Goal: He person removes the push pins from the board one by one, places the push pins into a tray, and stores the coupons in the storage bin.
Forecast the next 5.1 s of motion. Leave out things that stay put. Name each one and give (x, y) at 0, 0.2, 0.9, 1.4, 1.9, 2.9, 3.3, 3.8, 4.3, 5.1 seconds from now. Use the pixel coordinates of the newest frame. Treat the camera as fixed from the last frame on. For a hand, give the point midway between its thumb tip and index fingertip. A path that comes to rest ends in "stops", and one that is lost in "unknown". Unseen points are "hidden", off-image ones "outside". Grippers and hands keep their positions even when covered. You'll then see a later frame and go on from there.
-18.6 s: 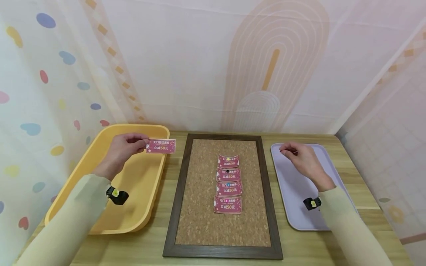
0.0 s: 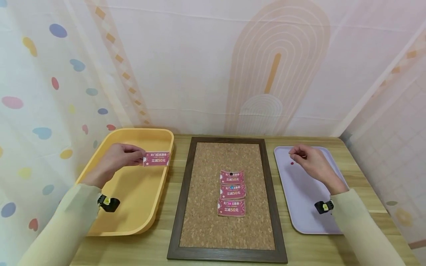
pink coupon: (156, 159) (151, 159) (144, 163) (144, 169) (147, 171) stops
yellow push pin: (290, 155) (293, 156) (298, 160) (296, 165) (296, 167) stops
left hand: (136, 153) (131, 154) (125, 159) (127, 164) (131, 167) (131, 168) (126, 161) (132, 152) (146, 151) (168, 153)
right hand: (280, 155) (283, 157) (288, 160) (287, 165) (286, 167) (285, 169) (286, 168) (284, 164) (279, 159) (267, 158)

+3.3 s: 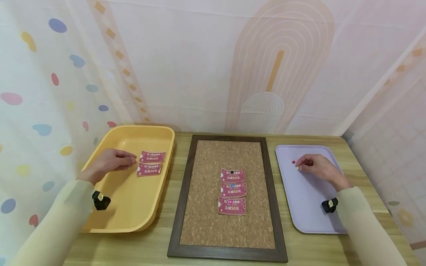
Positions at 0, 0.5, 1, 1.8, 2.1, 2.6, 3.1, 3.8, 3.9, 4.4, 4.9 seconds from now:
left hand: (127, 159) (132, 149) (146, 149) (169, 151) (179, 154) (192, 159) (202, 164) (209, 168) (210, 168) (212, 168) (213, 169)
right hand: (287, 167) (285, 163) (280, 158) (268, 157) (263, 158) (253, 162) (245, 165) (235, 166) (234, 166) (229, 168) (227, 170)

